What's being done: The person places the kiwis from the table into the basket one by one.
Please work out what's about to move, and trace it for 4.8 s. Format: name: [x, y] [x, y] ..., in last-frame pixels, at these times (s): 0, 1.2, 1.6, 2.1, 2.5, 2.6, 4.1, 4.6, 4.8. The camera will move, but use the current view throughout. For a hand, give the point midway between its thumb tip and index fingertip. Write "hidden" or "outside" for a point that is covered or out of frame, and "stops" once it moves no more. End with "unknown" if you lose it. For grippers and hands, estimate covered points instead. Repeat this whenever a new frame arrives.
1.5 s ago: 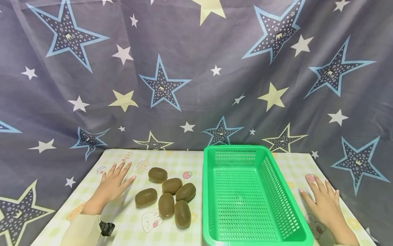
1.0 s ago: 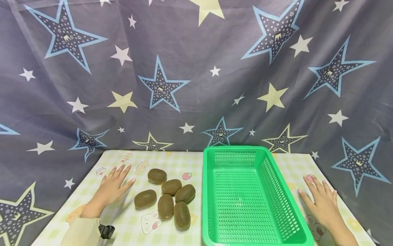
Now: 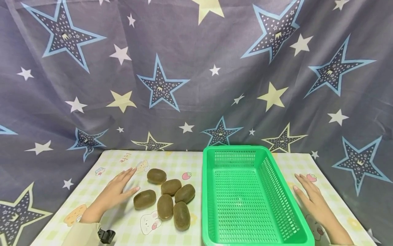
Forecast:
brown kiwi: [144, 200] [144, 200] [145, 198] [145, 198] [144, 195] [143, 194] [162, 184] [170, 183] [173, 182]
left hand: [134, 176] [142, 188] [146, 192] [147, 195] [146, 192] [146, 191] [163, 179] [172, 178] [175, 177]
right hand: [289, 178] [281, 176] [278, 175] stops

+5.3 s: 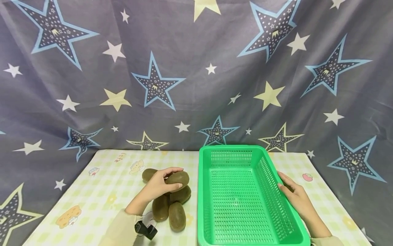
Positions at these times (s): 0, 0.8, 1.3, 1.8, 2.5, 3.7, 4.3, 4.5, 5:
brown kiwi: [177, 180] [193, 177] [207, 175] [214, 174] [214, 174] [226, 217] stops
left hand: [178, 176] [194, 174] [207, 171] [215, 170] [215, 171] [184, 168] [166, 168] [161, 169] [152, 167]

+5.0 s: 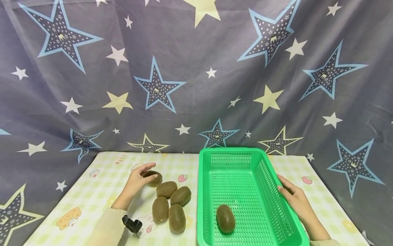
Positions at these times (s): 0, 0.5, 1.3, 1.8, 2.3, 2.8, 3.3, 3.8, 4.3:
brown kiwi: [152, 178] [152, 178] [153, 178] [153, 177] [152, 177] [150, 175] [152, 170] [159, 170] [168, 172]
left hand: [152, 169] [148, 169] [153, 172] [153, 174] [152, 174] [151, 171] [152, 167] [159, 167] [170, 168]

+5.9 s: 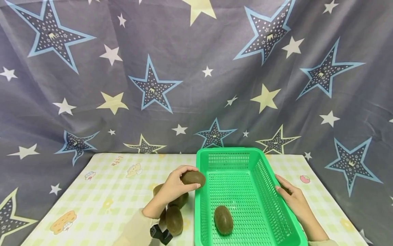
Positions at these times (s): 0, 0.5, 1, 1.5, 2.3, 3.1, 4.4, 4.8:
brown kiwi: [193, 180] [203, 182] [208, 182] [212, 183] [219, 173] stops
left hand: [195, 176] [204, 179] [209, 179] [213, 180] [208, 180] [190, 181] [166, 179] [162, 180]

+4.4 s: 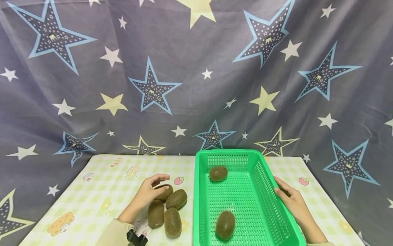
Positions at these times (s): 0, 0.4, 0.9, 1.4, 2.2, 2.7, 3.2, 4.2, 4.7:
brown kiwi: [163, 192] [163, 192] [162, 192] [163, 191] [163, 189] [165, 184] [169, 182] [181, 179] [193, 181]
left hand: [165, 180] [161, 181] [162, 185] [162, 186] [162, 183] [164, 180] [168, 177] [181, 174] [193, 175]

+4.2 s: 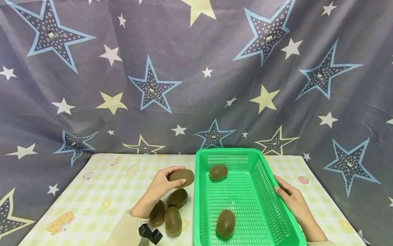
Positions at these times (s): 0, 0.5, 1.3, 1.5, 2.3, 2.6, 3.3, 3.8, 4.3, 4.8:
brown kiwi: [181, 178] [194, 180] [205, 181] [207, 181] [212, 181] [212, 184] [243, 188] stops
left hand: [181, 173] [193, 174] [203, 175] [206, 175] [210, 175] [211, 176] [200, 177] [185, 180] [173, 185] [164, 191]

